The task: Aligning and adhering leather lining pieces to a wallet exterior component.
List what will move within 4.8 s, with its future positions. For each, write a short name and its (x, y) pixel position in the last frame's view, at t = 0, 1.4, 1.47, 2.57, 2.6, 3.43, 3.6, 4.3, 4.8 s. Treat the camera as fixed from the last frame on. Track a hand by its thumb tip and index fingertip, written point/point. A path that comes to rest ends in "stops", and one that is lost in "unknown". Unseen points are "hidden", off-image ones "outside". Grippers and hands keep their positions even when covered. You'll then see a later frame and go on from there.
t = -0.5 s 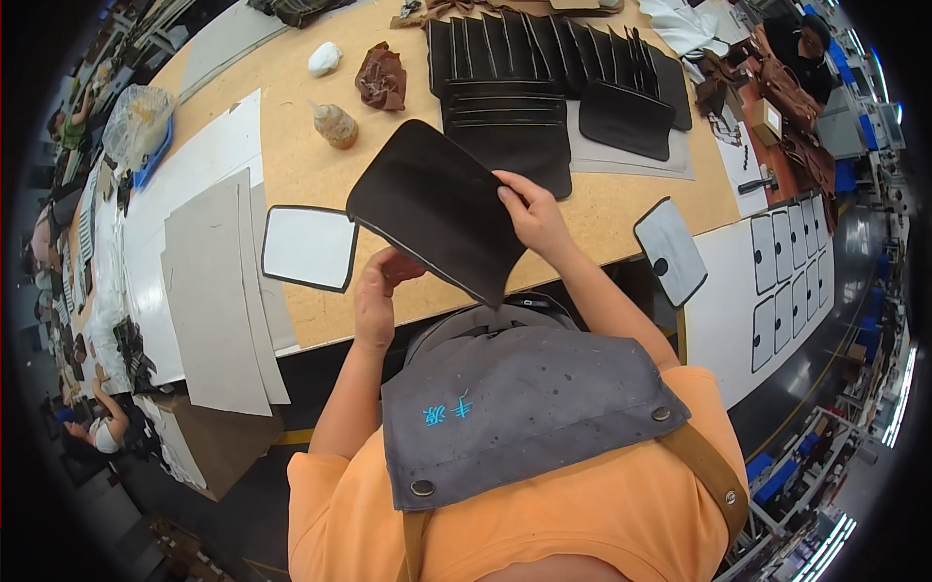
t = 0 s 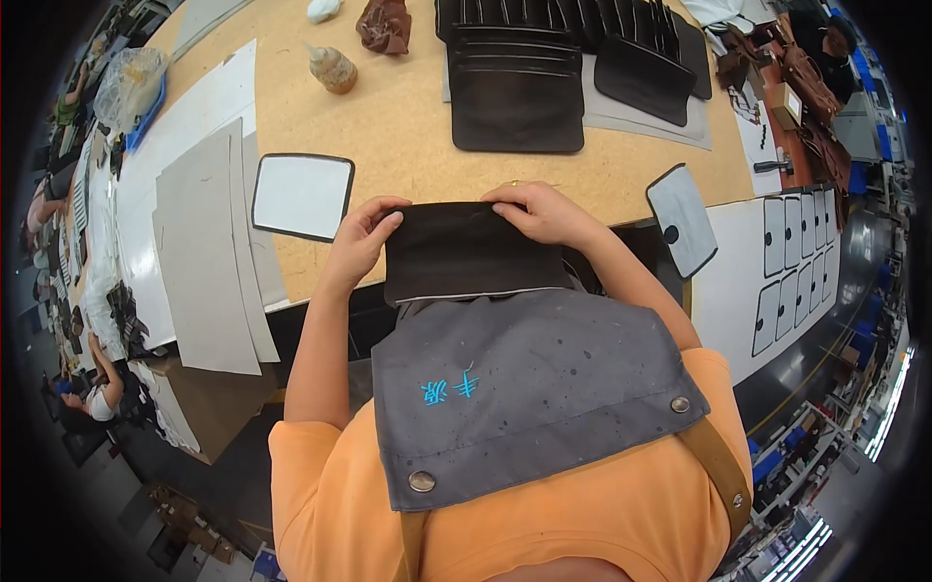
black leather wallet panel: (469, 250) (493, 249) (500, 228) (646, 99) stops
white lining piece with black border: (303, 196) (303, 196) (303, 196) (304, 197) (305, 195) (414, 214) (417, 222) stops
grey lining piece with black dot: (681, 220) (681, 220) (681, 220) (681, 220) (681, 220) (673, 188) (611, 199) (480, 189) (442, 195)
left hand: (401, 215)/(410, 203) (432, 208)/(437, 202) (418, 197)/(421, 184) (346, 229)/(338, 215) (345, 228)/(338, 215) (443, 208)/(438, 191) (463, 203)/(457, 168) (420, 202)/(420, 150) (387, 226)/(410, 192)
right hand: (499, 209)/(486, 202) (508, 215)/(505, 204) (527, 194)/(524, 183) (611, 169)/(604, 179) (609, 175)/(603, 184) (665, 223)/(667, 208) (628, 211)/(623, 194) (518, 258)/(488, 242) (520, 118)/(524, 80)

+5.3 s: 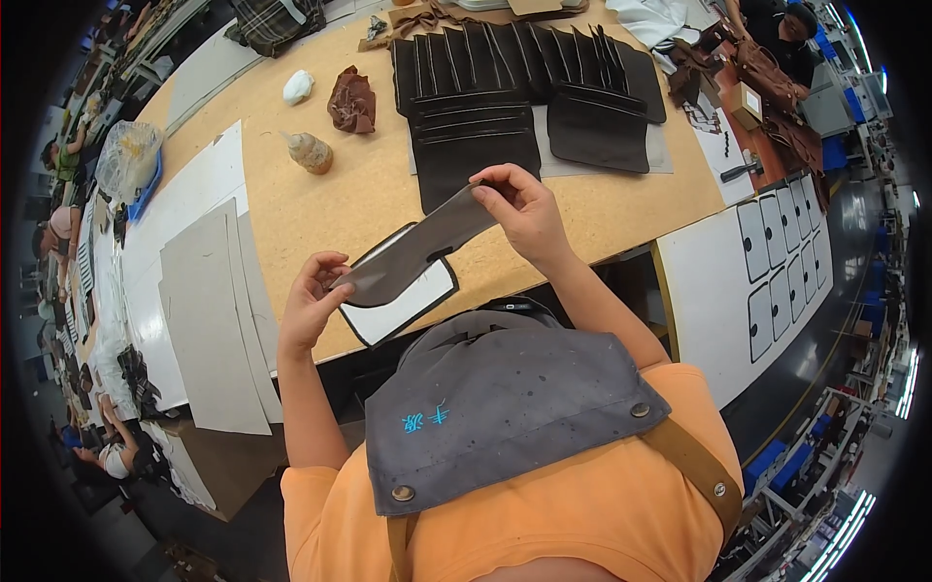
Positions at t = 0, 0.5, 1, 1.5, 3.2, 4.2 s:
grey lining piece with black dot: (419, 249) (414, 244) (409, 249) (415, 289) (442, 294) (416, 265)
left hand: (350, 284)/(345, 264) (336, 266)/(331, 260) (349, 270)/(335, 256) (422, 251)/(423, 246) unknown
right hand: (475, 195)/(472, 184) (490, 192)/(499, 175) (500, 191)/(512, 175) (435, 255)/(442, 239) (446, 248)/(451, 254) (464, 238)/(457, 210)

